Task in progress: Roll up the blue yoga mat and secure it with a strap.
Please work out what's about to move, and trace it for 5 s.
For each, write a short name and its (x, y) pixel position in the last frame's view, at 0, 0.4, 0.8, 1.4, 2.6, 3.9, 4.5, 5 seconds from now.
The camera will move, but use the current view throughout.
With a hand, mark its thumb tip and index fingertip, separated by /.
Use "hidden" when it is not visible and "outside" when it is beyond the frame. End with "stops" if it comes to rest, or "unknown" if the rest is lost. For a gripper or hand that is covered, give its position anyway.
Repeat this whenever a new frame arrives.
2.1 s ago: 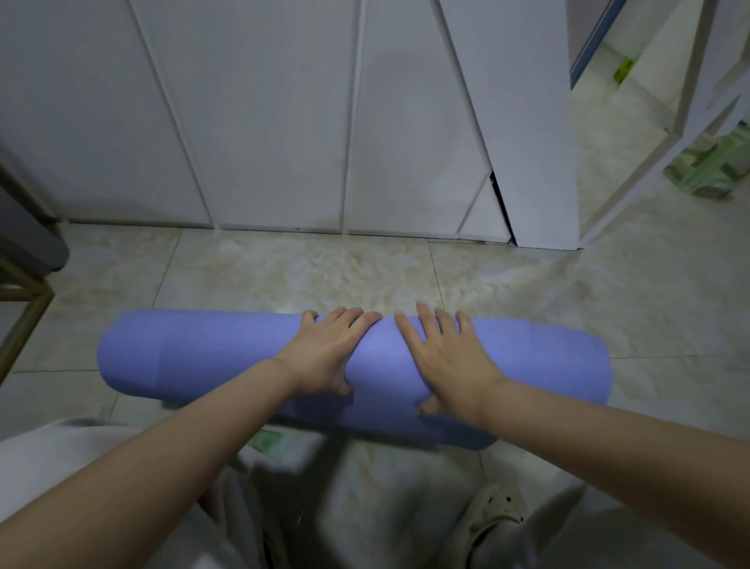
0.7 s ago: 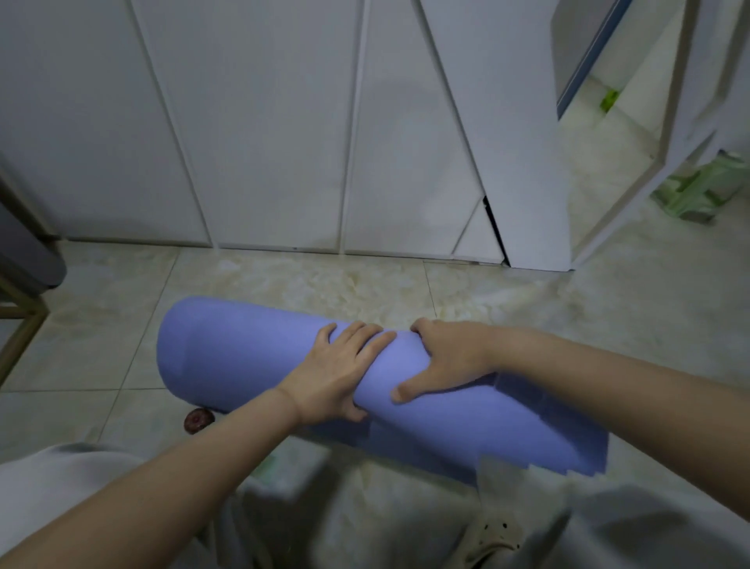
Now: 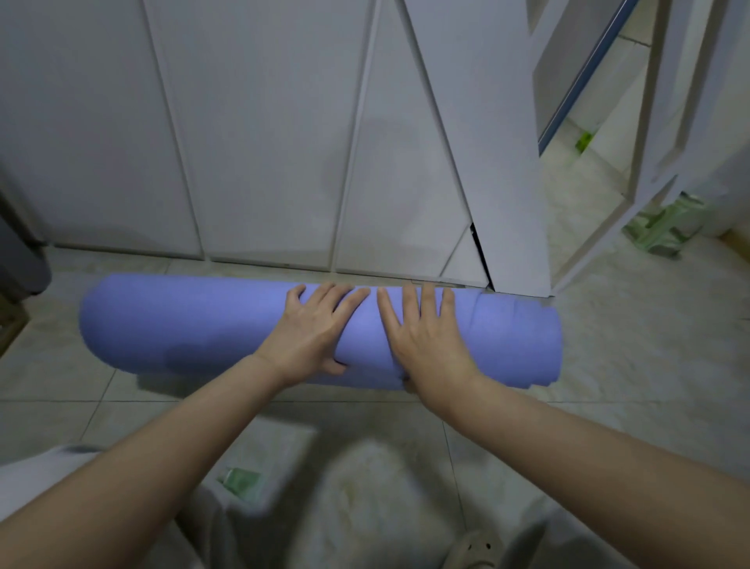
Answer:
blue yoga mat: (334, 332) (322, 369) (360, 425) (357, 392) (379, 434) (395, 404) (388, 346) (364, 245)
left hand: (332, 384)/(355, 298) (343, 373)/(356, 301) (350, 444)/(377, 346) (364, 410)/(382, 337) (364, 468)/(375, 365) (359, 390)/(344, 356) (364, 299)/(361, 301) (343, 154)/(375, 177)
right hand: (410, 375)/(398, 300) (395, 382)/(392, 314) (390, 416)/(412, 387) (397, 415)/(409, 340) (394, 434)/(426, 394) (393, 394)/(424, 373) (403, 278)/(390, 325) (469, 93)/(414, 151)

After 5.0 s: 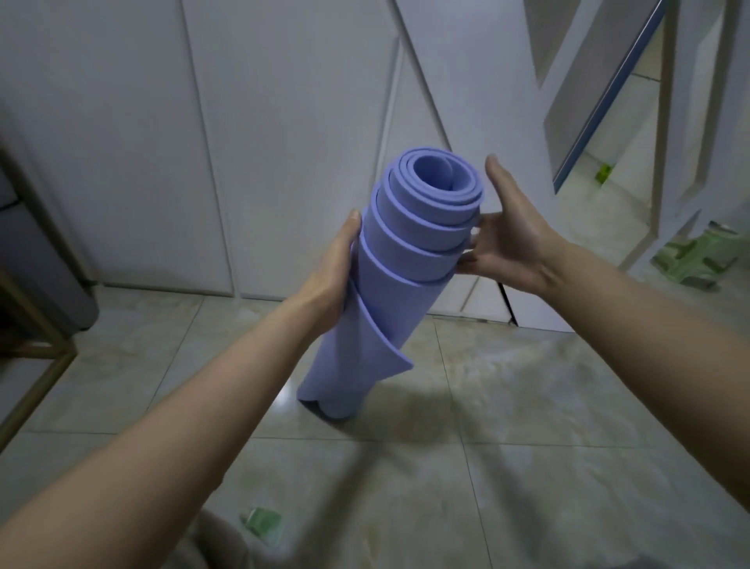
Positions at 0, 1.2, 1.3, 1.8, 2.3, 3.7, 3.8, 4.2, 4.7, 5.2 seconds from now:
blue yoga mat: (387, 293) (385, 310) (395, 312) (408, 333) (392, 341) (381, 335) (375, 339) (353, 351) (339, 343) (340, 338)
left hand: (368, 214)/(397, 234) (354, 186)/(395, 212) (370, 178)/(408, 210) (407, 207)/(407, 222) (413, 227)/(384, 232) (335, 255)/(348, 264) (336, 269)/(353, 276) (383, 264)/(333, 267) (334, 235)/(326, 206) (333, 233)/(318, 211)
right hand: (480, 159)/(432, 206) (424, 154)/(390, 181) (440, 162)/(404, 186) (457, 213)/(442, 237) (418, 223)/(422, 250) (444, 254)/(452, 242) (440, 264)/(451, 254) (397, 264)/(424, 265) (346, 247)/(366, 213) (367, 233)/(370, 221)

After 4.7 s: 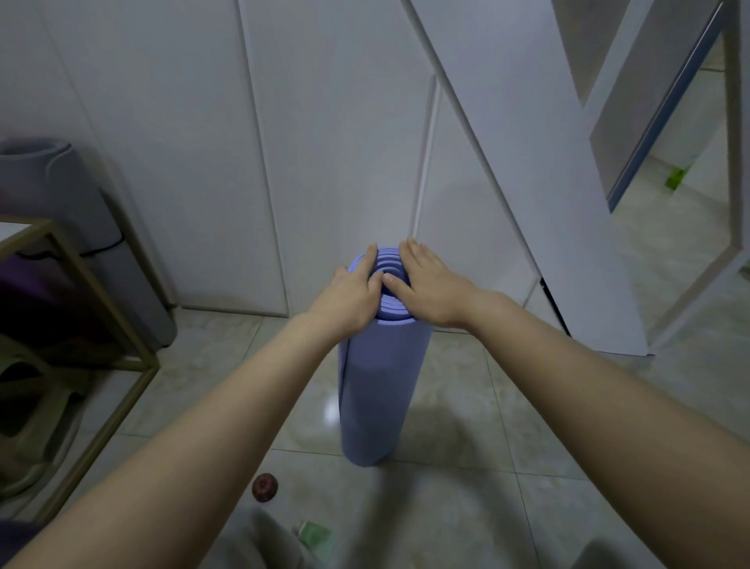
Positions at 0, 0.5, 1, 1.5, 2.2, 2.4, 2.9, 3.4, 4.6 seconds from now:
blue yoga mat: (381, 364) (382, 359) (381, 369) (391, 381) (372, 387) (365, 387) (360, 386) (343, 382) (215, 379)
left hand: (376, 264)/(369, 238) (374, 262)/(362, 241) (376, 262)/(362, 251) (368, 356)/(369, 312) (331, 315)/(344, 314) (333, 310)/(329, 320) (300, 305)/(301, 319) (353, 300)/(298, 279) (158, 366)/(164, 300)
right hand: (386, 275)/(405, 242) (406, 260)/(409, 248) (390, 283)/(401, 244) (424, 309)/(411, 264) (412, 294)/(419, 256) (404, 296)/(413, 270) (389, 287)/(394, 272) (375, 280)/(384, 256) (211, 390)/(204, 331)

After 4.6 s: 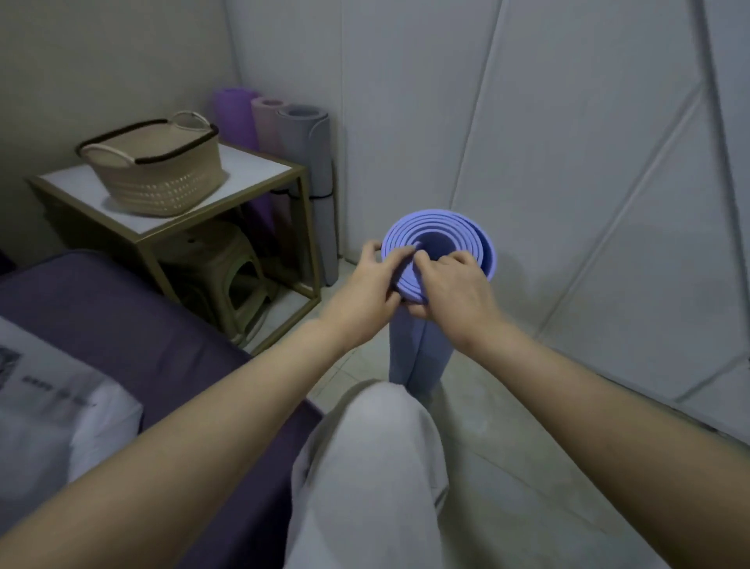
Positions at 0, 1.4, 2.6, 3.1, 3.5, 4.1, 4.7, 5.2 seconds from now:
blue yoga mat: (428, 311) (317, 390) (366, 353) (424, 326) (450, 330) (504, 373) (518, 393) (509, 387)
black elastic strap: hidden outside (322, 344) (384, 260) (425, 247) (496, 263) (501, 274) (509, 292)
left hand: (397, 286)/(414, 240) outside (343, 334)/(323, 344) (410, 263)/(394, 268) (443, 255)/(438, 258) (503, 278)/(513, 271) (531, 300)/(519, 286) (485, 281)/(490, 266)
right hand: (419, 318)/(429, 272) (315, 435)/(294, 377) (383, 366)/(356, 337) (464, 293)/(440, 277) (471, 298)/(461, 262) (529, 334)/(519, 283) (528, 276)/(522, 312) (529, 294)/(514, 301)

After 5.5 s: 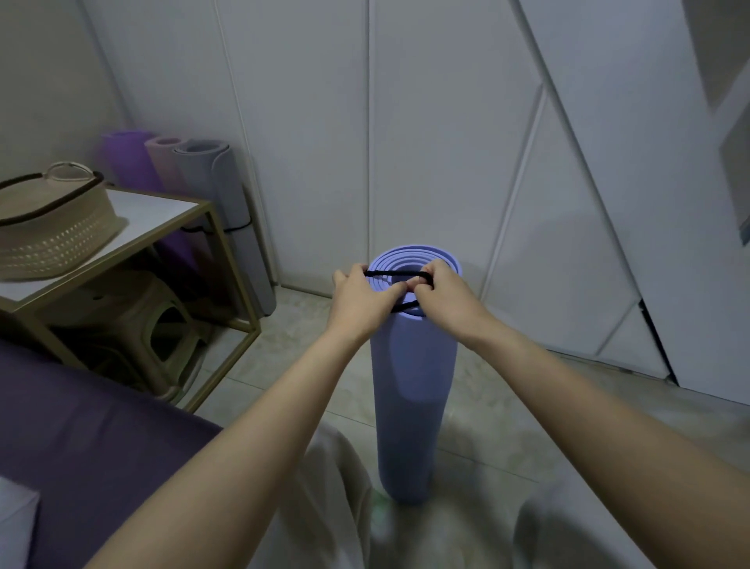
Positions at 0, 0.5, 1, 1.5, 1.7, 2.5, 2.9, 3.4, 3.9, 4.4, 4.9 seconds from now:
black elastic strap: (403, 286) (403, 280) (404, 299) (420, 307) (421, 310) (418, 323) (416, 333) (420, 342) (406, 342) (431, 341) (426, 386)
left hand: (403, 280)/(370, 262) (394, 273)/(371, 264) (390, 266)/(370, 266) (382, 270)/(373, 277) (370, 267)/(371, 282) (361, 280)/(370, 276) (371, 282)/(393, 286) (390, 292)/(420, 300) (380, 289)/(381, 308) (411, 276)/(416, 295) (412, 294)/(419, 298)
right hand: (425, 282)/(425, 287) (424, 279)/(428, 288) (439, 315)/(432, 318) (477, 307)/(451, 286) (475, 297)/(453, 286) (465, 295)/(456, 301) (451, 308)/(458, 318) (445, 309)/(426, 303) (459, 314)/(427, 317) (442, 280)/(438, 273) (455, 302)/(455, 316)

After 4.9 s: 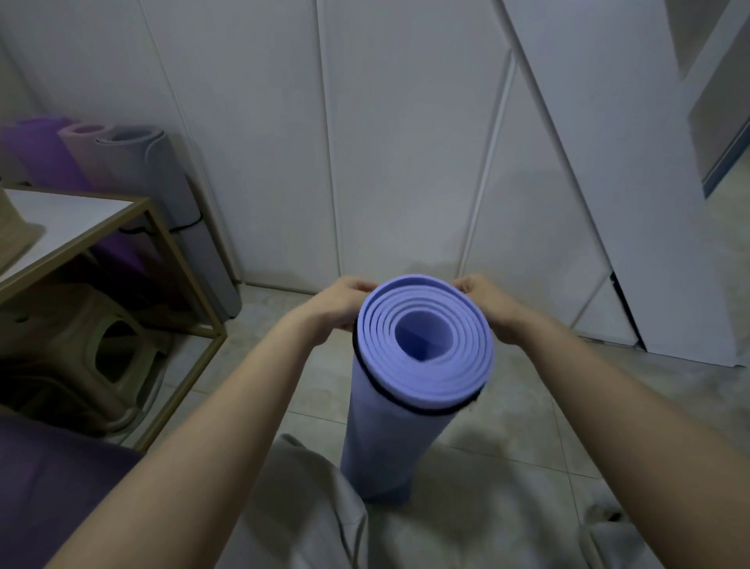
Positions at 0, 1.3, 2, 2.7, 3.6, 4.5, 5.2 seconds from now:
blue yoga mat: (408, 393) (388, 375) (408, 387) (408, 382) (408, 351) (432, 363) (431, 355)
black elastic strap: (412, 401) (394, 347) (408, 387) (405, 399) (408, 356) (426, 394) (424, 399)
left hand: (389, 298)/(397, 303) (336, 308)/(342, 301) (347, 350)/(374, 333) (360, 350)/(374, 346) (357, 312)/(362, 315) (378, 368)/(389, 363) (393, 342)/(408, 352)
right hand: (437, 302)/(438, 317) (438, 320)/(427, 326) (468, 369)/(457, 362) (453, 386)/(454, 384) (446, 308)/(438, 313) (481, 376)/(475, 377) (469, 365)/(464, 380)

